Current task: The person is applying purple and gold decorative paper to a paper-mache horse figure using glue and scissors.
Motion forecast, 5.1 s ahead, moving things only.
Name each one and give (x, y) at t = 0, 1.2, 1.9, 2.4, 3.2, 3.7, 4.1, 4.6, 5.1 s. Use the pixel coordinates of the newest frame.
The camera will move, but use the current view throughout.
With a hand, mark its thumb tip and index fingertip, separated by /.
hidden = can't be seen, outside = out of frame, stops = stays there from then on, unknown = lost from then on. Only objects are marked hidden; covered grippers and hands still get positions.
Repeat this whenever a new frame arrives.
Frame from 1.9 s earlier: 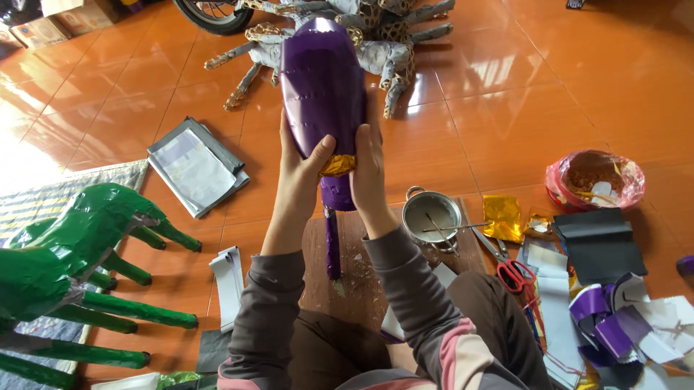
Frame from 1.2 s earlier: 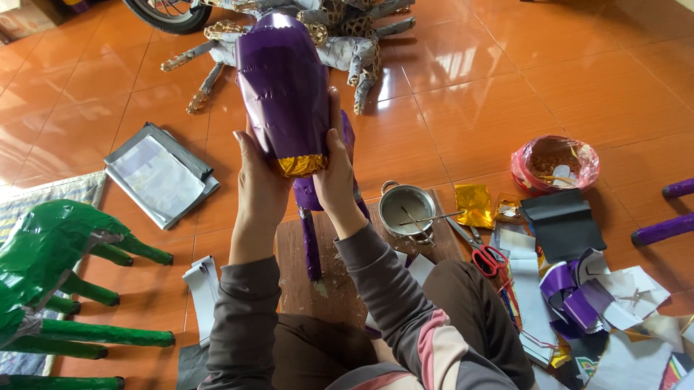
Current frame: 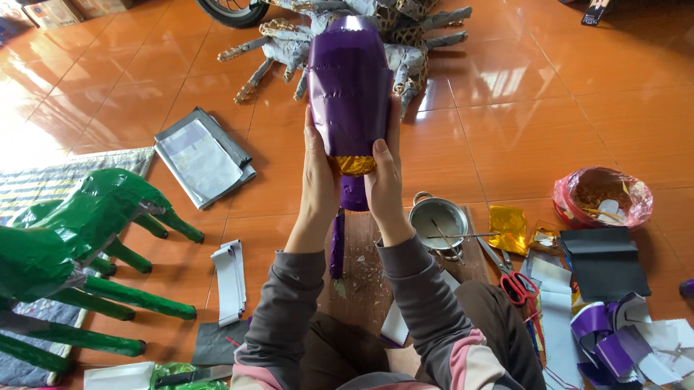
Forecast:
purple paper-mache horse: (350, 125) (350, 130) (345, 131) (352, 143) (358, 134) (357, 134) (358, 130) (354, 129) (360, 129)
thin wooden glue stick: (444, 235) (444, 235) (444, 235) (439, 239) (435, 247) (381, 208) (372, 204) (441, 228) (449, 241)
left hand: (305, 130)/(313, 103) (336, 137)/(322, 121) (331, 134)/(318, 122) (323, 148)/(317, 130) (303, 135)/(325, 132) (334, 144)/(309, 121) (340, 144)/(313, 118) (327, 140)/(313, 113) (305, 141)/(319, 115)
right hand: (380, 139)/(394, 96) (390, 148)/(399, 106) (401, 145)/(379, 116) (435, 253)/(445, 249) (440, 272)/(431, 272) (395, 232)/(382, 224) (383, 225)/(372, 212) (452, 253)/(450, 243) (433, 125)/(434, 90)

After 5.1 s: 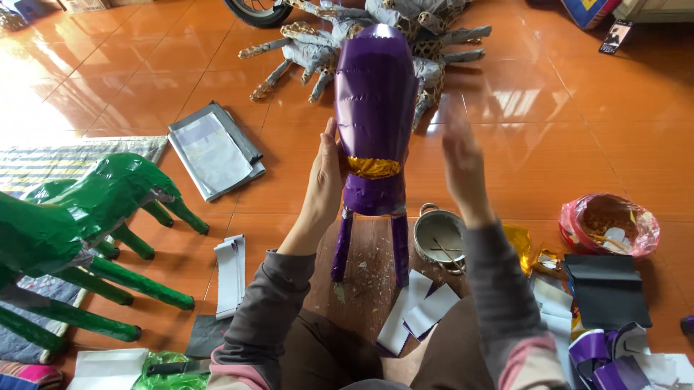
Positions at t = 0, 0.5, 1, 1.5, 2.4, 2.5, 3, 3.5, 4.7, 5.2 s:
purple paper-mache horse: (374, 132) (374, 135) (372, 140) (372, 128) (371, 131) (370, 132) (371, 134) (379, 139) (306, 153) (296, 202)
left hand: (324, 137)/(338, 114) (327, 132)/(357, 113) (315, 120)/(352, 102) (337, 130)/(352, 114) (330, 132)/(370, 125) (331, 132)/(369, 124) (328, 135)/(375, 131) (367, 241)/(371, 235) (288, 197)/(287, 184) (255, 249)/(273, 241)
right hand: (448, 133)/(451, 100) (435, 34)/(412, 6) (432, 44)/(423, 13) (418, 145)/(430, 114) (405, 154)/(424, 125) (407, 155)/(423, 126) (411, 163)/(424, 130) (450, 268)/(437, 262) (460, 297)/(447, 290) (436, 299)/(430, 295)

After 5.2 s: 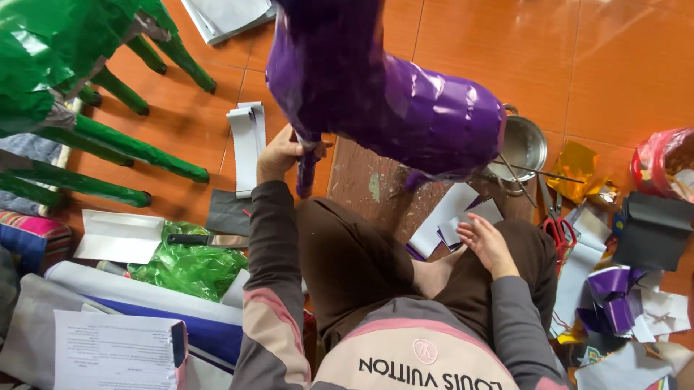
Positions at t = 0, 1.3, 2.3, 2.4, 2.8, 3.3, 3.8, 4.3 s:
purple paper-mache horse: (363, 97) (349, 104) stops
red-handled scissors: (554, 220) (554, 220) (554, 220) (554, 220) (557, 226) (582, 285) (523, 334) (522, 326)
purple paper piece with white backing: (468, 221) (468, 221) (468, 221) (468, 221) (468, 221) (459, 222) (503, 260) (494, 284)
left hand: (303, 151)/(319, 140) (313, 182)/(284, 163) (442, 236)/(435, 222) (442, 237)/(433, 226) (434, 232)/(434, 224) (440, 227)/(444, 215) (488, 258)/(489, 250) (492, 280)/(496, 270)
right hand: (477, 219)/(469, 213) (406, 211)/(411, 198) (565, 328)/(566, 324) (566, 324)/(566, 323) (569, 249)/(573, 234) (562, 303)/(580, 279) (514, 350)/(511, 337) (509, 337)/(512, 323)

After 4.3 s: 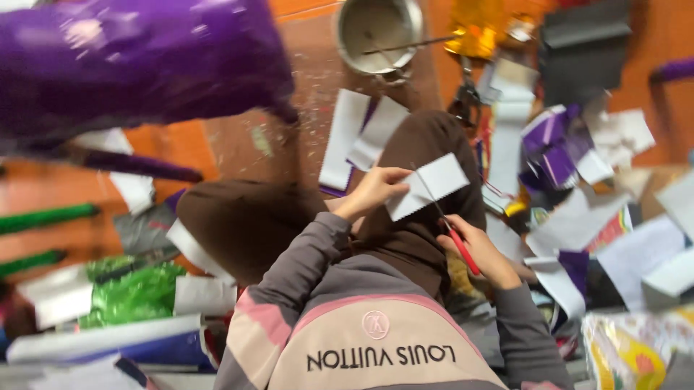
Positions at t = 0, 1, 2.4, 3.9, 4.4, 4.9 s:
thin wooden glue stick: (386, 57) (386, 57) (379, 114) (356, 172) (363, 176) (370, 179)
red-handled scissors: (448, 225) (480, 156) (495, 114) stops
purple paper piece with white backing: (418, 192) (363, 187) (301, 152) (298, 156) stops
left hand: (409, 190)/(414, 176) (358, 186)/(359, 183) (294, 163)/(292, 141) (273, 157)/(283, 134) (267, 159)/(274, 131) (270, 161)/(277, 132)
right hand: (440, 240)/(443, 224) (473, 165)/(488, 162) (402, 134)/(391, 126) (397, 203)/(392, 187) (396, 213)/(386, 203) (403, 204)/(396, 191)

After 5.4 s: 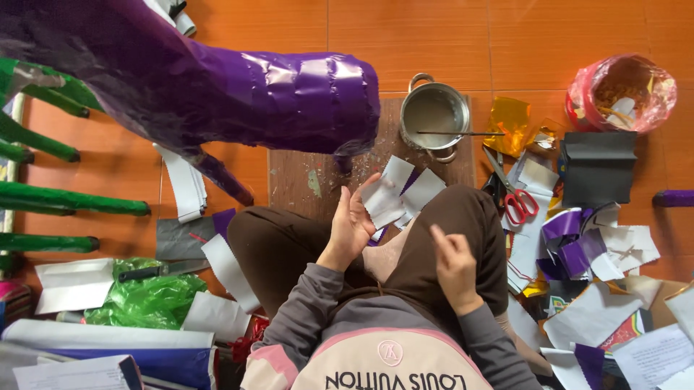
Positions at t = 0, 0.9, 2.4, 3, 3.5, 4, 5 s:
purple paper-mache horse: (217, 92) (217, 92) (217, 92) (197, 68) (202, 65) (208, 68) (213, 63)
purple paper piece with white backing: (382, 203) (362, 185) (282, 202) (214, 134) (211, 128) (215, 126) (218, 118)
left hand: (342, 185)/(379, 174) (318, 172)/(357, 159) (248, 204)/(280, 186) (195, 142)/(136, 125) (208, 141)/(203, 139) (202, 126)/(160, 124) (200, 115)/(127, 95)
right hand: (434, 245)/(430, 230) (454, 248)/(449, 234) (300, 198)/(288, 195) (234, 129)/(232, 122) (229, 121)/(232, 113) (233, 118)/(234, 91) (237, 145)/(213, 139)

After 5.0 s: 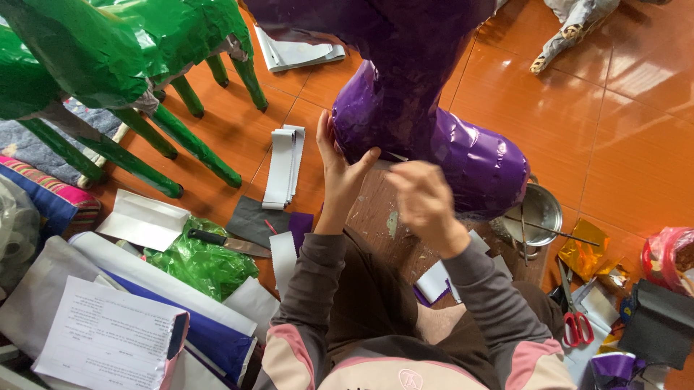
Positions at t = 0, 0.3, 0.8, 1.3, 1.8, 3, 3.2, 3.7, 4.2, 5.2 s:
left hand: (378, 148)/(325, 110) (377, 146)/(326, 108) (363, 153)/(319, 118) (372, 165)/(334, 128) (373, 161)/(340, 130) (375, 153)/(318, 101) (376, 149)/(324, 94) (372, 153)/(318, 95) (373, 167)/(333, 127) (364, 167)/(325, 128)
right hand: (400, 185)/(392, 174) (380, 181)/(375, 163) (380, 186)/(370, 164) (381, 184)/(379, 168) (396, 175)/(390, 162) (387, 164)/(462, 96) (393, 152)/(454, 93) (418, 147)/(452, 101) (401, 156)/(457, 100) (400, 173)/(443, 124)

